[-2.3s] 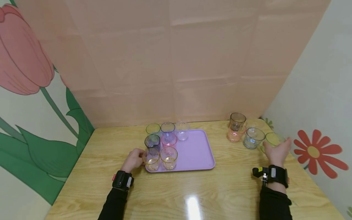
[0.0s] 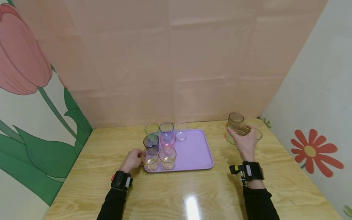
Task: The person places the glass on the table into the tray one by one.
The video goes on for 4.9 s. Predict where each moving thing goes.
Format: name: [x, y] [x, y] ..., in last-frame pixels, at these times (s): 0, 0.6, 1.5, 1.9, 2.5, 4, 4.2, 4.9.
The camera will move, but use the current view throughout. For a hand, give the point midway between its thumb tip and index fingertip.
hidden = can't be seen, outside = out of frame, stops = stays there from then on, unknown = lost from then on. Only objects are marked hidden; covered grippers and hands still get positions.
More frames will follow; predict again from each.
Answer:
light green glass: [238, 134] [211, 136] [189, 141] [186, 142] [184, 143] stops
right hand: [246, 126] [218, 131] [195, 137] [193, 138] [191, 141] stops

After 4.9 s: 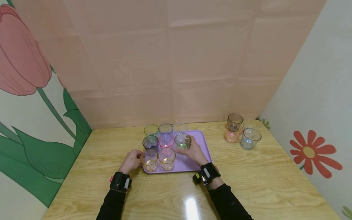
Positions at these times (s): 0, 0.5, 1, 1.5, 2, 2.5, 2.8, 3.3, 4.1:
blue glass: [250, 139] [250, 139] [250, 139] [250, 139] [250, 139] [250, 138] [250, 138] [251, 140] [237, 135]
right hand: [191, 143] [204, 142] [222, 132] [252, 126] [267, 132] [262, 134] [260, 135] [260, 134] [243, 128]

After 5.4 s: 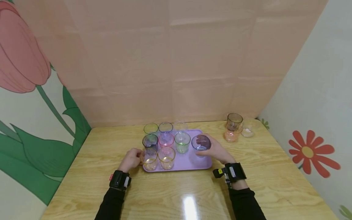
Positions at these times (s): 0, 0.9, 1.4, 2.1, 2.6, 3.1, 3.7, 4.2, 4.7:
blue glass: [201, 147] [190, 155] [189, 156] [185, 157] stops
right hand: [207, 144] [197, 156] [197, 159] [193, 161] [196, 159] [204, 149] [233, 129] [247, 129] [245, 127]

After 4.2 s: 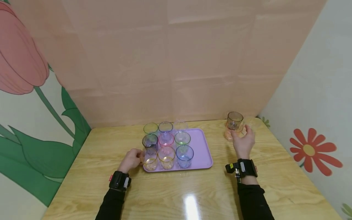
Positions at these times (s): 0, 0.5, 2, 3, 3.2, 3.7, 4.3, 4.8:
peach pink glass: [232, 133] [233, 132] [220, 128] [199, 127] [197, 128] stops
right hand: [248, 128] [245, 126] [228, 123] [205, 124] [202, 126] [201, 126] [201, 126] [207, 124]

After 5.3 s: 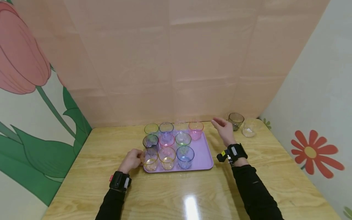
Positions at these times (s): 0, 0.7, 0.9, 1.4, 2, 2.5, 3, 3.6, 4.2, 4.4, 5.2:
clear glass: [250, 128] [250, 128] [250, 128] [251, 127] [250, 130] [248, 129] [235, 131] [222, 134] [208, 138] [205, 139] [200, 143]
right hand: [222, 119] [252, 118] [256, 118] [264, 122] [261, 124] [256, 123] [244, 124] [229, 128] [215, 132] [212, 134] [208, 139]

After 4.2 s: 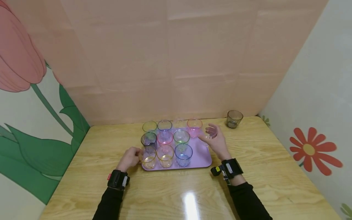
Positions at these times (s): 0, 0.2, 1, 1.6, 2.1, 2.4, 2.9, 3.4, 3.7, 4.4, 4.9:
clear glass: [207, 136] [203, 137] [199, 141] stops
right hand: [213, 130] [210, 132] [206, 137] [207, 138] [207, 139] [208, 139] [224, 135] [245, 124] [248, 121] [243, 118] [245, 115]

